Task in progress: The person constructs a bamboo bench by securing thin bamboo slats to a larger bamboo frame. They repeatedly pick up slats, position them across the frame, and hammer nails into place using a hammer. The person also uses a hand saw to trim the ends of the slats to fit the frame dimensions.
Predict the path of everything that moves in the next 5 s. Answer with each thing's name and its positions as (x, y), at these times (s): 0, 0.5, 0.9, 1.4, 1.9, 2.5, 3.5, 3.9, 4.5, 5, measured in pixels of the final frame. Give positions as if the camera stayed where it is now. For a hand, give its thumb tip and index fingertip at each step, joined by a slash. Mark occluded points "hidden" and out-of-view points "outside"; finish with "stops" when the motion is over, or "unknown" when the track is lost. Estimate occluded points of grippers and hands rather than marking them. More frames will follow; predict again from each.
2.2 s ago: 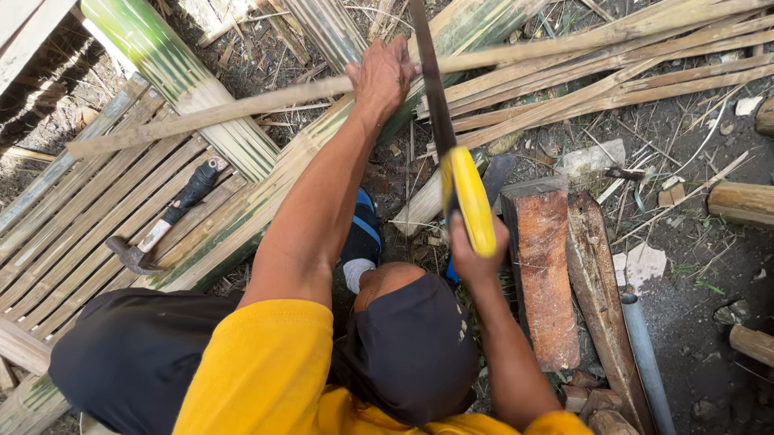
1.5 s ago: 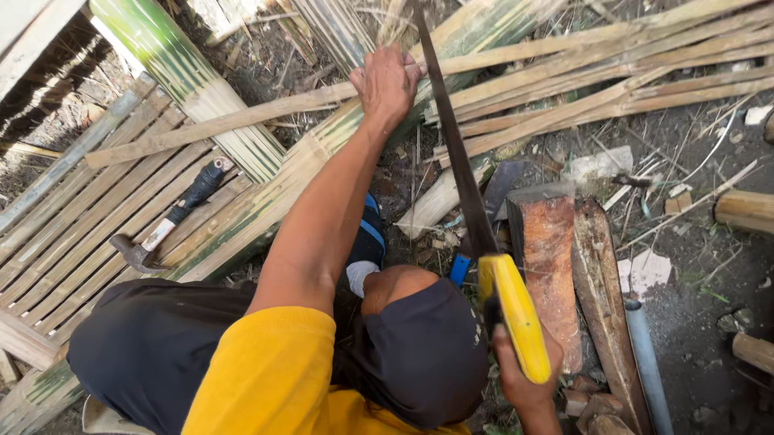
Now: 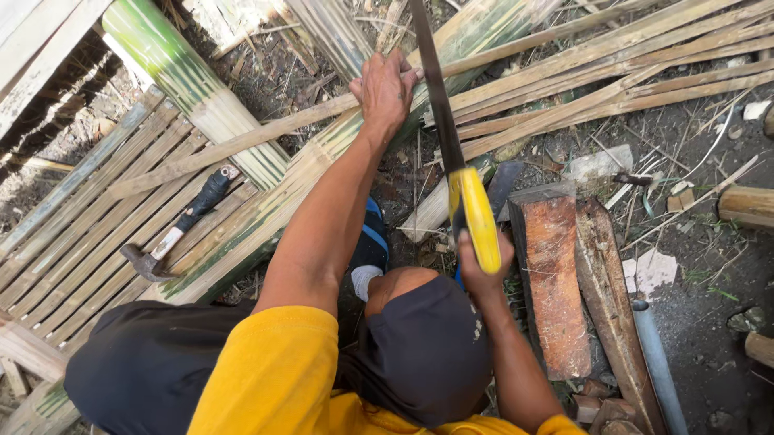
hand saw with yellow handle: (457, 172) (458, 202) (453, 180) (433, 162) (442, 162) (429, 18) outside stops
short thin bamboo slat: (266, 133) (223, 122) (243, 157) (256, 143) (317, 94) (68, 182) (102, 178) (87, 177) (77, 184) (77, 184)
left hand: (422, 76)/(408, 74) (295, 125)/(284, 104) (309, 136)/(293, 162) (291, 125)/(288, 123) (319, 144)/(319, 141) (65, 173)/(45, 150) (60, 194)/(52, 194) (111, 369)/(112, 365) (255, 392)/(256, 393) (218, 407)/(218, 408)
right hand: (467, 237)/(469, 231) (461, 263)/(470, 258) (461, 245)/(464, 243) (447, 230)/(448, 234) (460, 224)/(458, 231) (406, 102)/(427, 69) (161, 78)/(147, 70) (154, 75)/(145, 70) (201, 176)/(190, 156) (221, 196)/(207, 178)

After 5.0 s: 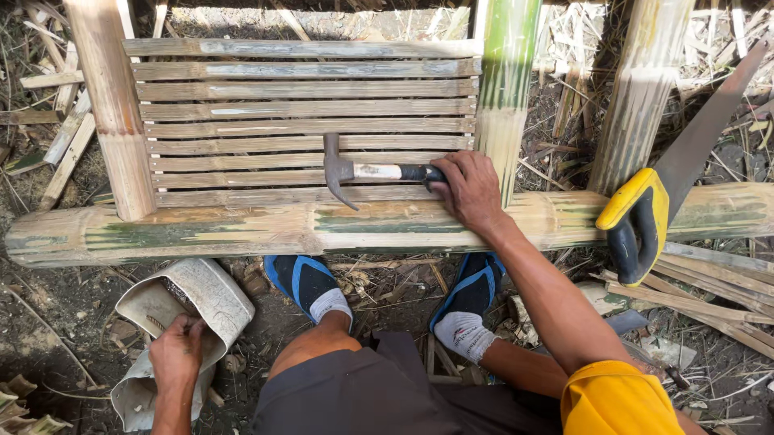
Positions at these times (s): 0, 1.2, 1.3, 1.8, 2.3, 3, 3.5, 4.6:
claw hammer with black grip: (387, 172) (517, 81) (528, 79) (514, 97) (537, 89) (388, 156) (330, 154) (124, 74)
short thin bamboo slat: (302, 48) (311, 48) (310, 48) (301, 58) (293, 50) (293, 50) (293, 50) (276, 54)
left hand: (199, 324)/(194, 324) (487, 41)/(485, 36) (480, 41)/(484, 32) (446, 44)/outside (395, 65)/(406, 39) (190, 298)/(187, 290) (132, 269)/(132, 259) (112, 60)/(98, 44)
right hand: (432, 183)/(438, 163) (525, 120)/(530, 114) (528, 122)/(533, 113) (520, 119)/(522, 119) (522, 122)/(515, 132) (407, 174)/(418, 172) (354, 174)/(367, 177) (178, 103)/(186, 97)

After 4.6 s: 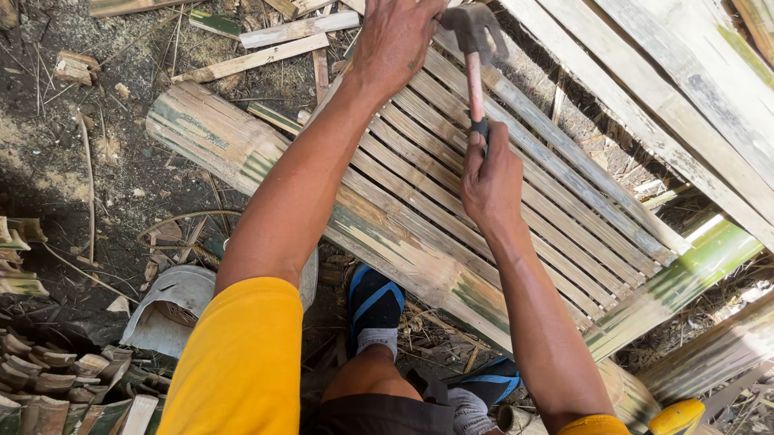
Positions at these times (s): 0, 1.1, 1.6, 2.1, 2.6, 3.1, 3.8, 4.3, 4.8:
claw hammer with black grip: (475, 91) (475, 96) (533, 92) (494, 81) (521, 261) stops
short thin bamboo slat: (559, 143) (573, 155) (570, 149) (575, 166) (540, 161) stops
long thin bamboo slat: hidden hidden hidden hidden (632, 168) (632, 168) (625, 164) (541, 164) (590, 176)
left hand: (433, 27)/(442, 9) (501, 96)/(500, 85) (506, 91)/(499, 86) (496, 105)/(495, 93) (533, 80)/(540, 74) (621, 66)/(636, 59) (607, 153)/(628, 131) (630, 248)/(650, 229) (601, 190)/(604, 162)
right hand: (474, 136)/(480, 134) (489, 140)/(492, 138) (505, 136)/(509, 131) (495, 138)/(513, 136) (522, 277)/(540, 261) (528, 280)/(547, 267) (518, 280)/(536, 264) (715, 305)/(694, 295) outside/(766, 337)

